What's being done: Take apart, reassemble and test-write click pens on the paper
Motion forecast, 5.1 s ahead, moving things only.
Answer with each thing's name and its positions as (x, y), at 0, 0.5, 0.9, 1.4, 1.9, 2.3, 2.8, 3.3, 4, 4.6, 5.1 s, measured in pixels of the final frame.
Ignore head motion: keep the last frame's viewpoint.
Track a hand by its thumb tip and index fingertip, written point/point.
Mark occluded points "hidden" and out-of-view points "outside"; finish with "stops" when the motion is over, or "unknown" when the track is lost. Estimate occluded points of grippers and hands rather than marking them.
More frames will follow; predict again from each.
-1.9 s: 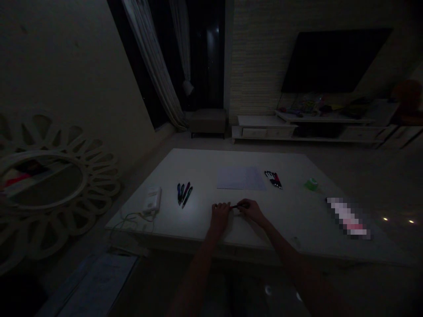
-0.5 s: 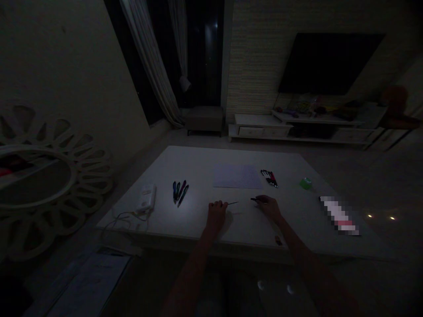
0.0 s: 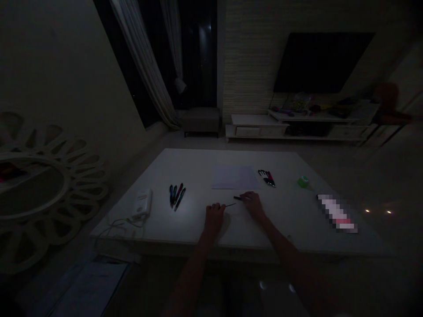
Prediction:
red click pen barrel: (223, 206) (224, 207) (223, 206) (224, 207) (225, 207) (236, 210) (229, 213) (229, 213) (233, 212) (222, 203) (223, 204)
left hand: (221, 213)/(224, 207) (221, 213)/(224, 208) (221, 213)/(224, 208) (221, 213)/(225, 210) (223, 214)/(228, 208) (232, 217)/(239, 211) (198, 214)/(201, 208) (194, 214)/(194, 209) (233, 213)/(234, 212) (219, 210)/(224, 205) (221, 211)/(225, 206)
right hand: (242, 197)/(240, 197) (243, 201)/(243, 202) (243, 200)/(242, 201) (242, 205)/(242, 206) (248, 207)/(247, 205) (272, 225)/(271, 214) (273, 225)/(277, 211) (277, 235)/(285, 217) (280, 244)/(285, 218) (243, 209)/(244, 207) (243, 206)/(243, 207)

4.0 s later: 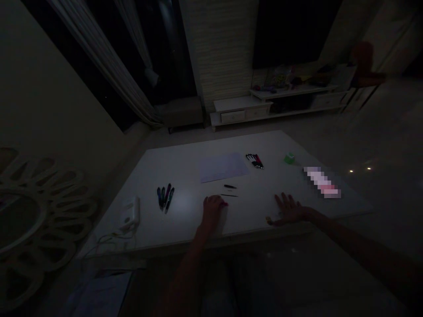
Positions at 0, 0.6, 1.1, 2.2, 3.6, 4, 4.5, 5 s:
red click pen barrel: (224, 203) (212, 196) stops
black pen grip section: (230, 187) (230, 187) (230, 187) (230, 187) (230, 187) (229, 188) (229, 194) (227, 196)
thin pen ink refill: (229, 195) (227, 196) (227, 196) (218, 197) stops
left hand: (224, 205)/(225, 203) (210, 204)/(215, 198) (212, 204)/(215, 199) stops
right hand: (273, 223)/(276, 197) (234, 198)/(235, 196) (233, 195)/(233, 196) (234, 195)/(232, 193) (220, 201)/(217, 198) (232, 188)/(233, 187) (232, 193)/(232, 193) (231, 195)/(231, 194)

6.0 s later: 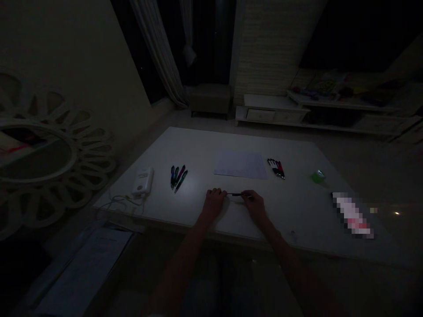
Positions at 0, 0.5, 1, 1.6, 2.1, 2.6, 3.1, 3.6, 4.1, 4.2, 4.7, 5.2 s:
right hand: (243, 195)/(242, 194) (245, 196)/(244, 194) (244, 196)/(244, 194) (248, 195)/(247, 193) (245, 196)/(244, 194) (248, 195)/(247, 193) (244, 196)/(244, 194) (239, 198)/(239, 195) (235, 195)/(235, 196) stops

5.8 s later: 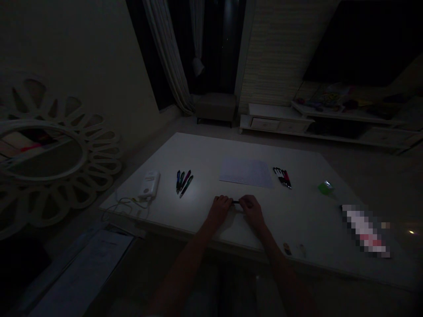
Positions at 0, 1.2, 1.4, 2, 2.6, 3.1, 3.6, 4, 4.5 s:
red click pen barrel: (231, 202) (232, 202) (232, 203) (233, 203) (233, 204) (233, 204) (233, 202) (231, 200) (268, 164)
right hand: (241, 201)/(241, 200) (242, 202)/(245, 195) (243, 201)/(244, 196) (242, 204)/(242, 197) (243, 204)/(242, 197) (243, 204)/(241, 198) (242, 203)/(239, 200) (240, 205)/(234, 203) (271, 164)/(263, 174)

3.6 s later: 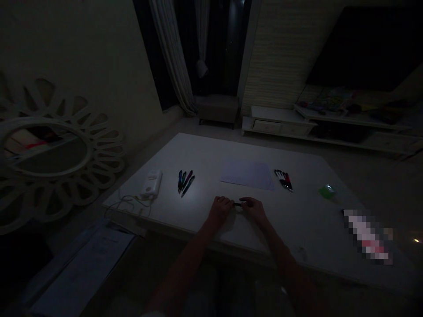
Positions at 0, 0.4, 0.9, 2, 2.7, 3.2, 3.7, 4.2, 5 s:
red click pen barrel: (233, 203) (232, 201) (269, 165) (259, 160) (258, 168) (257, 168) (257, 167) (256, 166) (266, 163)
black pen grip section: (239, 204) hidden hidden (256, 167) (248, 172) (247, 174) (247, 175) (246, 175) hidden
left hand: (232, 207)/(233, 205) (230, 205)/(233, 199) (228, 203)/(233, 198) (229, 174)/(229, 170) stops
right hand: (242, 204)/(240, 201) (240, 206)/(235, 203) (272, 166)/(265, 176) (262, 158)/(258, 165) (248, 168)/(245, 171) (248, 172)/(247, 175) (248, 171)/(247, 174) (247, 171)/(246, 174) (263, 168)/(269, 164)

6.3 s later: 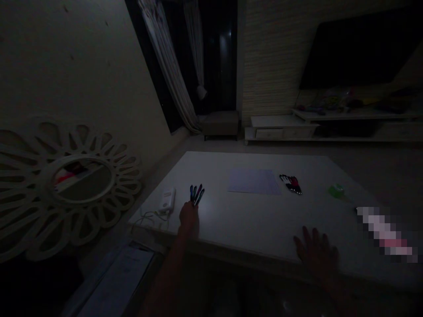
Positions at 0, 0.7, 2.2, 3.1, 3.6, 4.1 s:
green click pen: (199, 199) (251, 203) (246, 213) stops
left hand: (196, 206)/(194, 207) (244, 216)/(241, 207) (240, 215)/(244, 213) stops
right hand: (296, 249)/(297, 234) (253, 214)/(251, 218) (249, 207)/(249, 217) (249, 208)/(249, 215) (249, 209)/(250, 209) (248, 209)/(250, 204)

